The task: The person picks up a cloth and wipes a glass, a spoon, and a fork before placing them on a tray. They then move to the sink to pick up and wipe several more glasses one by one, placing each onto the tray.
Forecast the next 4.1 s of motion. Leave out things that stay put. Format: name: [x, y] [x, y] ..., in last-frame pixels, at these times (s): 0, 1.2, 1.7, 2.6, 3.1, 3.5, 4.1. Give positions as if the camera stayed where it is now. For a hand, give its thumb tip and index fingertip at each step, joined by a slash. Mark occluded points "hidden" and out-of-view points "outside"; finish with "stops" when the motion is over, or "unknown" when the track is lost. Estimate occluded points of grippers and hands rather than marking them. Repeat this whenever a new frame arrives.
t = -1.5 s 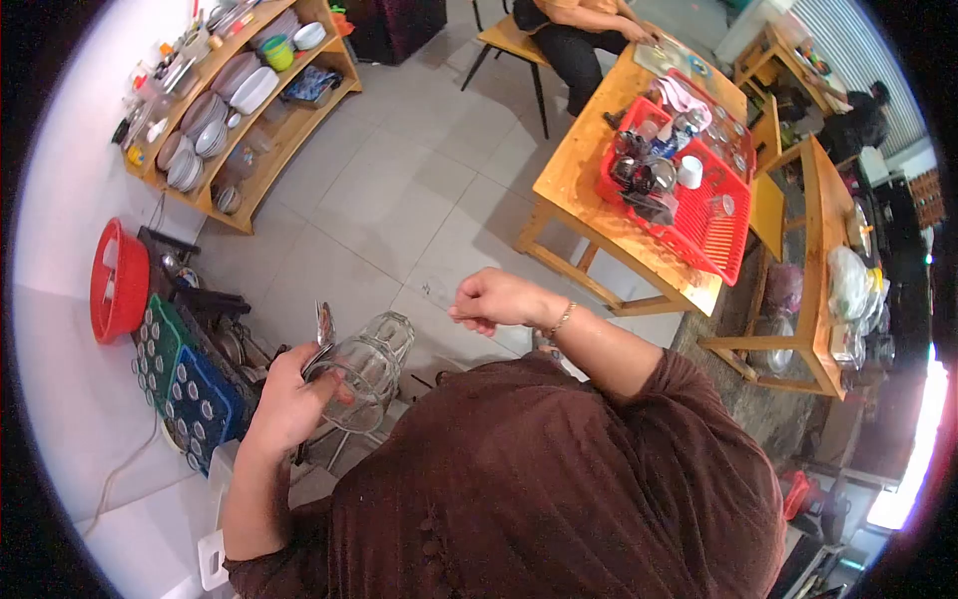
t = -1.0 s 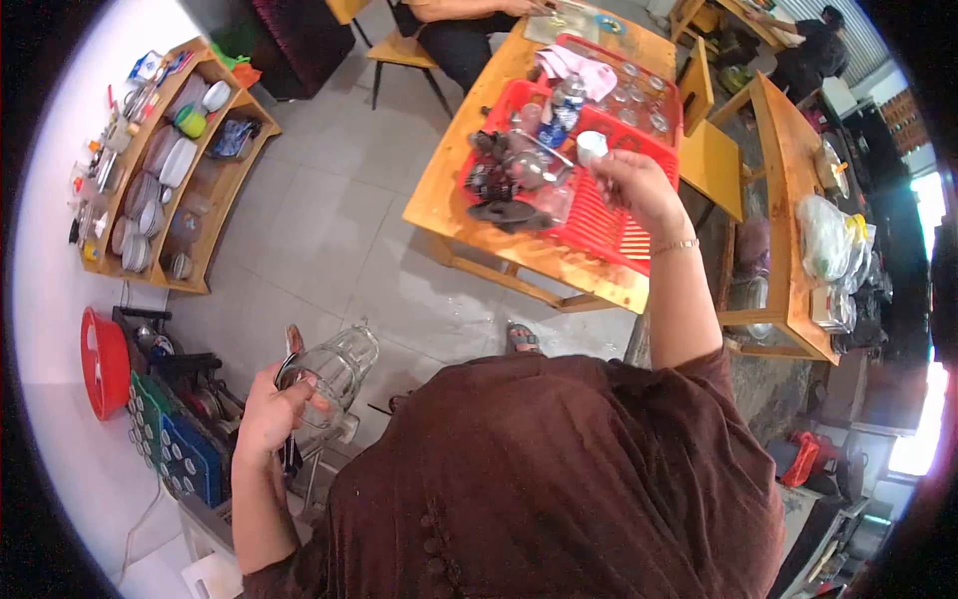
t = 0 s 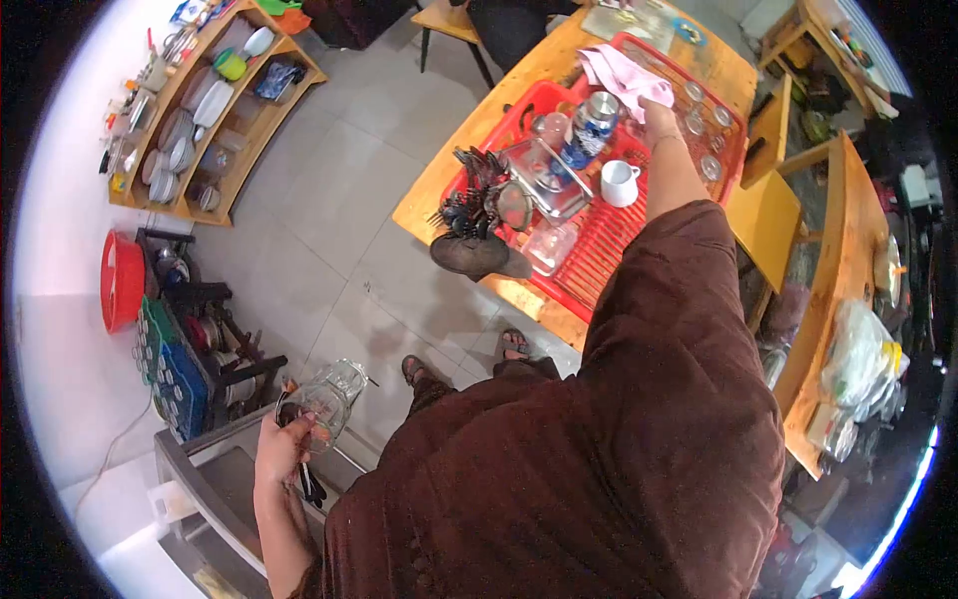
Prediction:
pink cloth: [626, 78] [693, 14] [246, 527] [225, 473] [156, 373] [142, 373] [143, 374]
tall clear glass: [325, 403] [320, 408] hidden hidden [172, 410] [160, 403] [147, 390]
bunch of spoons and forks: [304, 464] [308, 452] [283, 486] [240, 480] [187, 434] [168, 436] [155, 411]
left hand: [308, 408]/[310, 412] [307, 418]/[311, 415] [269, 457]/[264, 441] [243, 473]/[235, 467] [177, 423]/[176, 416] [170, 421]/[168, 420] [141, 397]/[150, 393]
right hand: [635, 92]/[635, 97] outside [233, 510]/[231, 504] [197, 457]/[192, 441] [138, 382]/[147, 390] [140, 384]/[150, 391] [140, 383]/[135, 384]

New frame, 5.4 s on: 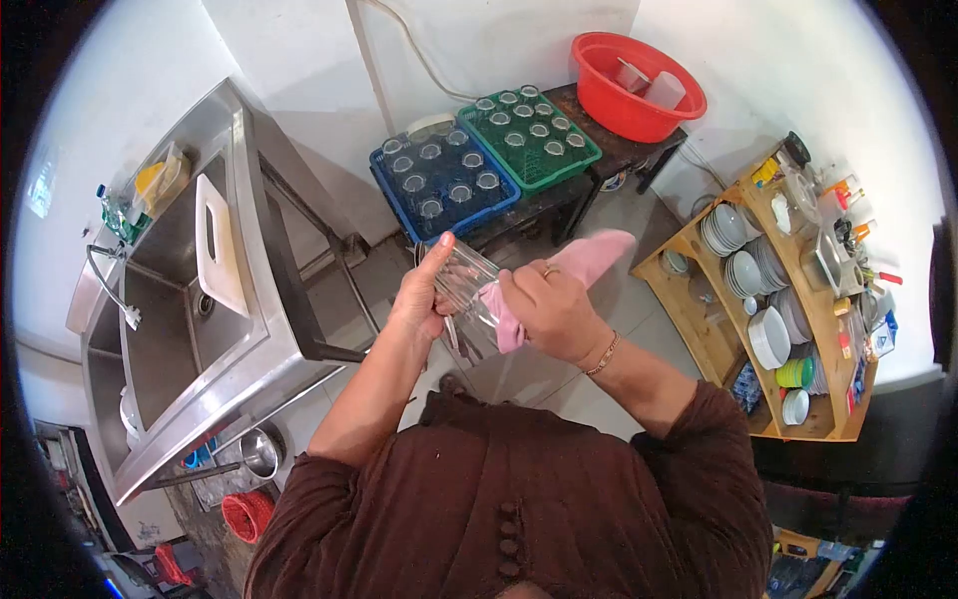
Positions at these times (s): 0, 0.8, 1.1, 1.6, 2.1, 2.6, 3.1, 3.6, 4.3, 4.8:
pink cloth: [576, 267] [506, 255] [415, 184] [543, 213] [555, 206] [543, 206] [558, 204] [578, 213] [496, 186] [459, 245]
tall clear glass: [467, 286] [419, 217] [437, 192] [465, 156] [496, 160] [517, 163] [532, 165] stops
bunch of spoons and forks: [449, 326] [356, 210] [367, 205] [408, 138] [540, 133] [534, 143] [518, 175] [518, 165] [480, 202] [430, 291]
left hand: [445, 233]/[458, 252] [408, 198]/[386, 196] [424, 206]/[394, 200] [461, 152]/[433, 140] [556, 140]/[535, 123] [549, 151]/[530, 137] [542, 169]/[527, 153] [532, 151]/[523, 159] [492, 198]/[485, 193] [442, 266]/[440, 277]
right hand: [517, 300]/[510, 274] [509, 217]/[523, 209] [415, 202]/[410, 178] [524, 197]/[528, 195] [543, 164]/[535, 173] [531, 168]/[525, 169] [551, 174]/[552, 180] [566, 184]/[562, 192] [474, 155]/[482, 168] [455, 222]/[440, 226]

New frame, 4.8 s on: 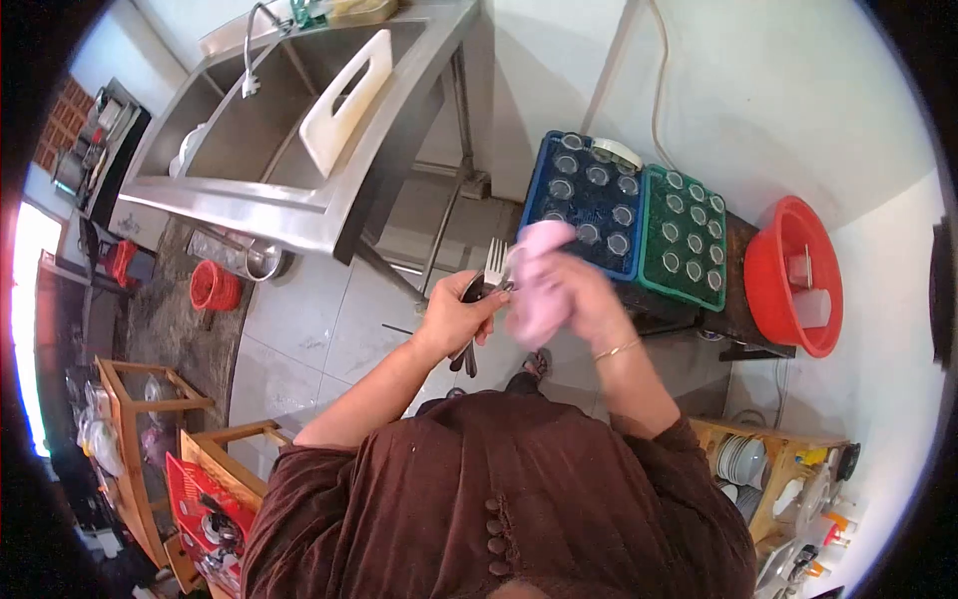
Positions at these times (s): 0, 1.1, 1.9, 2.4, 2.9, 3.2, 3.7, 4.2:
pink cloth: [539, 285] [461, 276] [455, 315] [444, 300] [387, 340] [341, 333] [245, 373] [226, 349]
bunch of spoons and forks: [479, 299] [499, 312] [474, 341] [475, 328] [422, 361] [354, 359] [273, 400] [216, 382]
left hand: [507, 290]/[497, 296] [508, 308]/[503, 318] [485, 334]/[491, 329] [463, 328]/[473, 339] [432, 354]/[430, 367] [363, 362]/[363, 375] [271, 396]/[277, 404] [222, 385]/[226, 393]
right hand: [553, 264]/[539, 254] [471, 251]/[484, 276] [477, 296]/[463, 291] [467, 295]/[451, 286] [404, 325]/[389, 309] [322, 319]/[322, 303] [255, 378]/[248, 365] [210, 342]/[219, 343]

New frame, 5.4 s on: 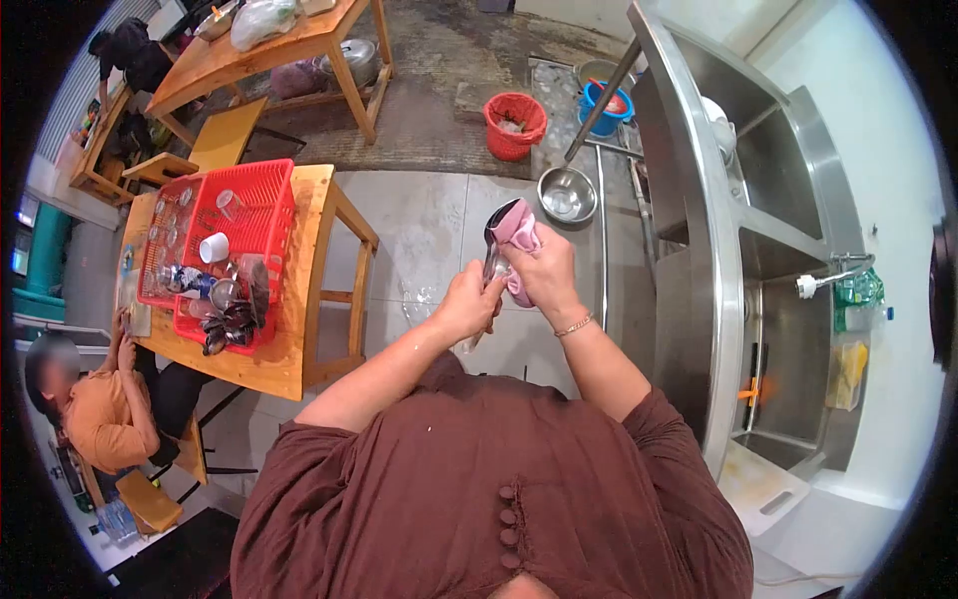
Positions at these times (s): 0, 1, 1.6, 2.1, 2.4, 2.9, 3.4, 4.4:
pink cloth: [516, 243] [457, 110] [435, 90] [397, 150] [384, 161] [373, 194] [368, 228] [285, 336]
bunch of spoons and forks: [493, 262] [427, 168] [415, 136] [376, 147] [354, 171] [338, 211] [338, 242] [276, 363]
left hand: [501, 275]/[490, 277] [426, 165]/[421, 181] [426, 129]/[430, 140] [376, 142]/[356, 148] [349, 144]/[357, 149] [326, 192]/[327, 195] [322, 219]/[334, 226] [254, 337]/[256, 339]
right hand: [504, 239]/[512, 235] [449, 110]/[450, 111] [423, 70]/[426, 84] [366, 123]/[358, 142] [367, 170]/[364, 179] [375, 214]/[370, 215] [367, 246]/[365, 240] [290, 344]/[286, 336]

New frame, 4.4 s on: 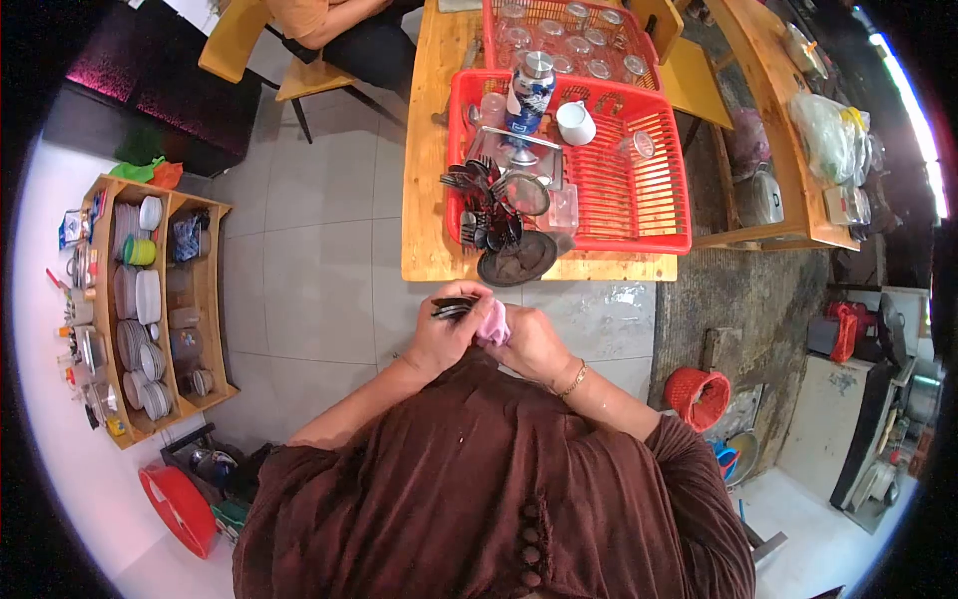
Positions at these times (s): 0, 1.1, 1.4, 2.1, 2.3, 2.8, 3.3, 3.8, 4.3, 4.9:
pink cloth: [493, 322] [539, 327] [548, 325] [544, 327] [582, 313] [634, 279] [630, 273] [631, 274] [642, 334] [680, 494]
bunch of spoons and forks: [455, 308] [406, 202] [435, 212] [464, 205] [478, 205] [478, 205] [478, 205] [478, 205] [478, 205] hidden
left hand: [488, 297]/[484, 290] [409, 181]/[410, 182] [431, 192]/[432, 197] [473, 207]/[458, 189] [468, 218]/[447, 187] [463, 214]/[457, 207] [472, 192]/[463, 154] [473, 159]/[455, 138] [556, 143]/[555, 132] unknown
right hand: [484, 335]/[491, 322] [525, 337]/[538, 330] [534, 332]/[547, 325] [530, 333]/[543, 326] [565, 314]/[575, 312] [657, 239]/[652, 242] [642, 241]/[648, 236] [638, 244]/[646, 240] [650, 310]/[646, 307] [709, 489]/[695, 485]

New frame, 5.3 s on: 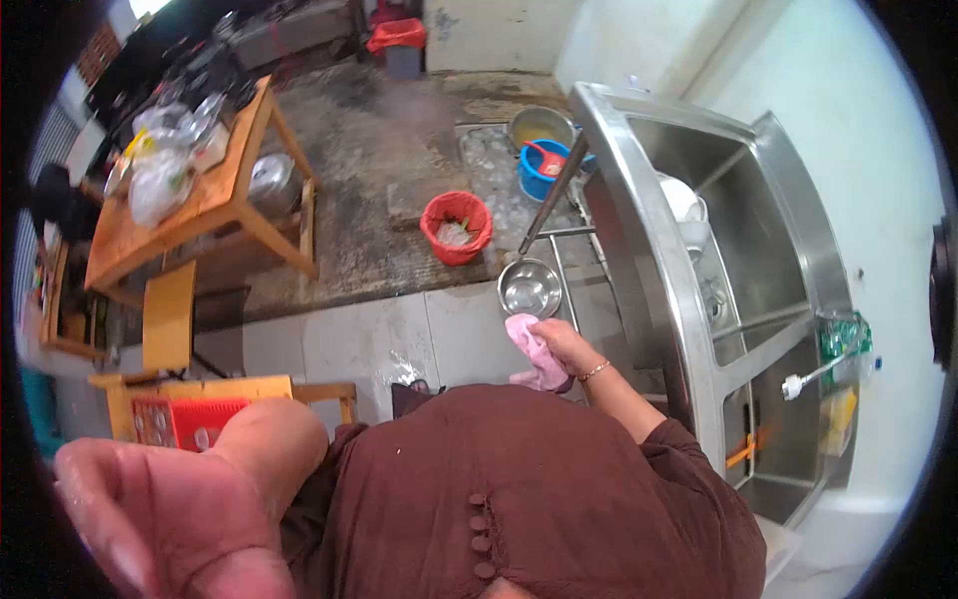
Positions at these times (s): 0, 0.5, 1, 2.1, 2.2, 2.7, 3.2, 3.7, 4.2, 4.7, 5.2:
pink cloth: [534, 353] [566, 340] [789, 440] [742, 378] [735, 381] [735, 390] [730, 391] [742, 389] [719, 401] [737, 375] [759, 338]
clear glass mug: hidden hidden [694, 286] [694, 286] [694, 286] [694, 286] [687, 297] [668, 306] [713, 308] [794, 267] [808, 235]
right hand: [532, 319]/[529, 336] [592, 319]/[573, 323] [823, 394]/[828, 381] [775, 370]/[774, 364] [772, 371]/[770, 373] [772, 387]/[769, 384] [755, 380]/[758, 380] [774, 391]/[766, 378] [741, 387]/[748, 389] [776, 373]/[772, 366] [803, 349]/[798, 332]

